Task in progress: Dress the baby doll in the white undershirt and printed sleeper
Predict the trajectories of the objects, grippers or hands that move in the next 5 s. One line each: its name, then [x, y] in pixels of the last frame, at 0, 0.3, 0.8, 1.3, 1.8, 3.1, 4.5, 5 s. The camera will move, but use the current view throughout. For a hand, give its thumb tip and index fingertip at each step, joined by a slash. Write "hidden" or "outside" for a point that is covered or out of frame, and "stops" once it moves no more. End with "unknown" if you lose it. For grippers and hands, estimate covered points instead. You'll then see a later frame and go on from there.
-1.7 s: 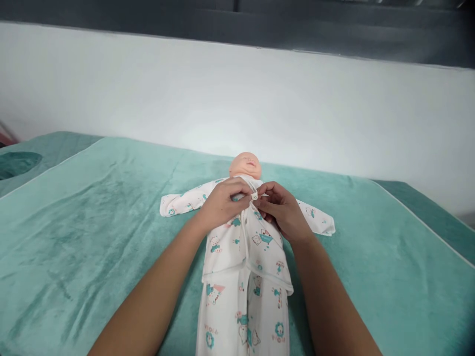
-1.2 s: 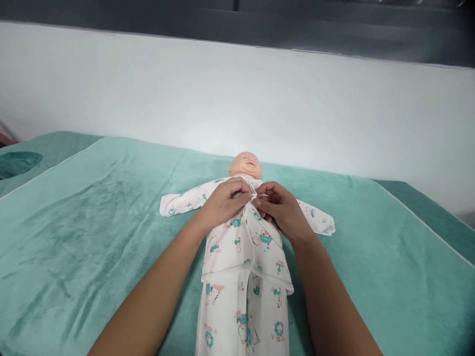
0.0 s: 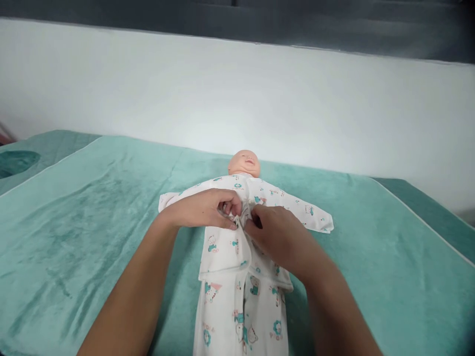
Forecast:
left hand: [238, 227]/[239, 221] [243, 221]/[241, 221] [252, 218]/[249, 214] [253, 216]/[249, 210] [252, 214]/[249, 210] [250, 209]/[247, 207] [245, 213]/[247, 209] [245, 215]/[246, 207]
right hand: [253, 223]/[265, 234] [259, 217]/[258, 222] [253, 207]/[263, 218] [252, 208]/[260, 219] [254, 207]/[257, 220] [244, 227]/[259, 218] [244, 228]/[253, 219] [246, 225]/[256, 217]

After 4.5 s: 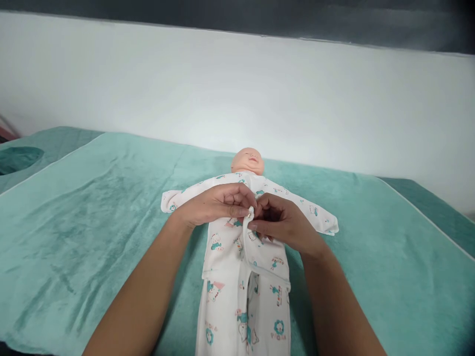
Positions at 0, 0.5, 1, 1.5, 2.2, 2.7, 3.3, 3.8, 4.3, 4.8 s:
left hand: [250, 213]/[252, 208] [249, 214]/[250, 206] [251, 215]/[249, 210] [245, 220]/[249, 213] [247, 214]/[245, 216] stops
right hand: [249, 227]/[258, 219] [250, 224]/[260, 216] [249, 225]/[260, 215] [248, 227]/[260, 216] [251, 217]/[261, 212] [250, 215]/[259, 211] [249, 217]/[259, 211] [247, 216]/[258, 211] [246, 217]/[258, 212] [248, 220]/[256, 212]

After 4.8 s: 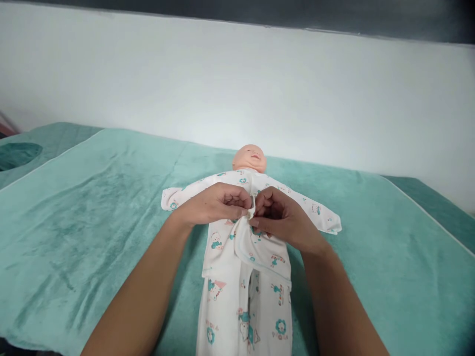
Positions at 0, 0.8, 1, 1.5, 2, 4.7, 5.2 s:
left hand: [246, 214]/[245, 213] [225, 170]/[225, 174] [239, 187]/[242, 176] [175, 208]/[177, 196] [162, 218]/[164, 206] unknown
right hand: [250, 219]/[259, 211] [288, 185]/[288, 188] [273, 191]/[267, 178] [324, 216]/[328, 214] [303, 251]/[306, 239] unknown

